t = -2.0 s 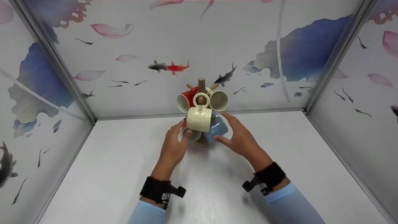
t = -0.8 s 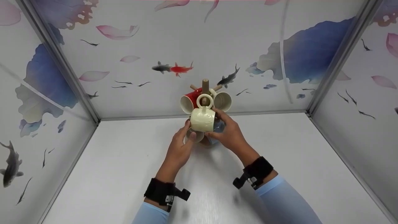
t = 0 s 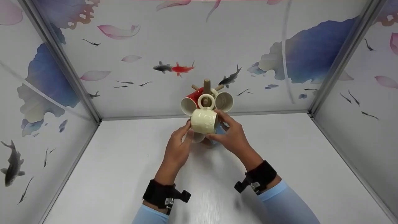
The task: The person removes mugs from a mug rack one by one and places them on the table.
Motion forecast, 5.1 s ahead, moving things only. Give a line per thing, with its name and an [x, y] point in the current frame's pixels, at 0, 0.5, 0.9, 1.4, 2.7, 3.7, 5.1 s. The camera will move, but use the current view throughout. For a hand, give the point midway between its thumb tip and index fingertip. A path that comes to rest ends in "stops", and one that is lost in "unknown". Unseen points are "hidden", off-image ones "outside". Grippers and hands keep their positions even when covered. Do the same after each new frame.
pale yellow mug with round handle: [204, 121] [207, 124] [212, 130] [220, 134] [219, 157] [216, 156] [140, 131]
left hand: [195, 125] [198, 127] [203, 130] [209, 139] [208, 145] [205, 154] [133, 141]
right hand: [214, 123] [216, 127] [221, 133] [228, 138] [222, 162] [222, 154] [204, 162]

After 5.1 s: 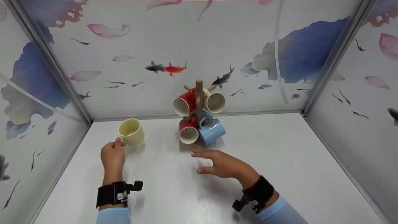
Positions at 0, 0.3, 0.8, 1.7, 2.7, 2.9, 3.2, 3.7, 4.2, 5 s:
pale yellow mug with round handle: [131, 133] [126, 136] [117, 139] [109, 141] [108, 140] stops
left hand: [125, 143] [121, 146] [115, 151] [107, 152] [102, 145] [113, 139] [135, 130] [160, 126] [185, 129] [201, 135]
right hand: [197, 163] [192, 170] [183, 171] [179, 173] [186, 163] [189, 158] [196, 147] [207, 120] [207, 94] [198, 87]

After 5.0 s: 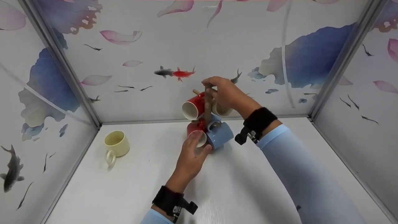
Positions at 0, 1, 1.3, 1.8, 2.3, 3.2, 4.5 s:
wooden mug rack: [208, 115] [208, 114] [212, 113] [214, 114] [213, 110] [213, 107] [212, 101]
right hand: [207, 91] [208, 91] [212, 91] stops

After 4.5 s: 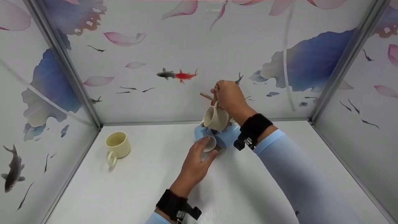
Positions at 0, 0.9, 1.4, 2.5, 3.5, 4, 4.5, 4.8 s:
ribbed cream mug: [216, 118] [216, 118] [216, 118] [226, 119] [226, 118] [225, 122] [224, 127] [223, 130]
wooden mug rack: [215, 103] [223, 101] stops
left hand: [216, 144] [203, 136] [195, 126] [212, 116] [212, 118] [212, 122] [214, 127] [213, 130]
right hand: [215, 92] [230, 95] [231, 108] [225, 123] [226, 122] [225, 127] [224, 132] [222, 136]

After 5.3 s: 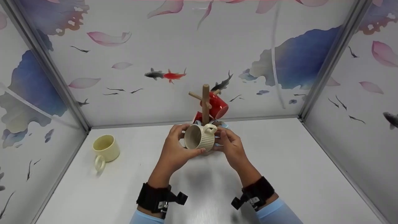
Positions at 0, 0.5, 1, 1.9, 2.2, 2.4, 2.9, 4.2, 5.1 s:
ribbed cream mug: [200, 138] [200, 149] [200, 149] [205, 138] [207, 136] [207, 136] [206, 135] [149, 138] [133, 149]
left hand: [203, 138] [203, 149] [203, 147] [200, 140] [204, 142] [205, 144] [203, 144] [151, 146] [137, 154]
right hand: [218, 130] [210, 137] [206, 143] [212, 136] [211, 136] [211, 137] [210, 138] [175, 150] [165, 156]

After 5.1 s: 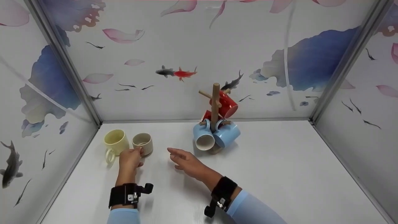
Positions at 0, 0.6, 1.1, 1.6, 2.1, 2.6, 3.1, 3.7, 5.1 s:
left hand: [146, 150] [142, 150] [141, 151] [137, 146] [138, 142] [152, 134] [178, 131] [203, 129] [209, 132]
right hand: [173, 153] [173, 153] [176, 153] [185, 149] [203, 137] [212, 135] [222, 130] [229, 128] [220, 87]

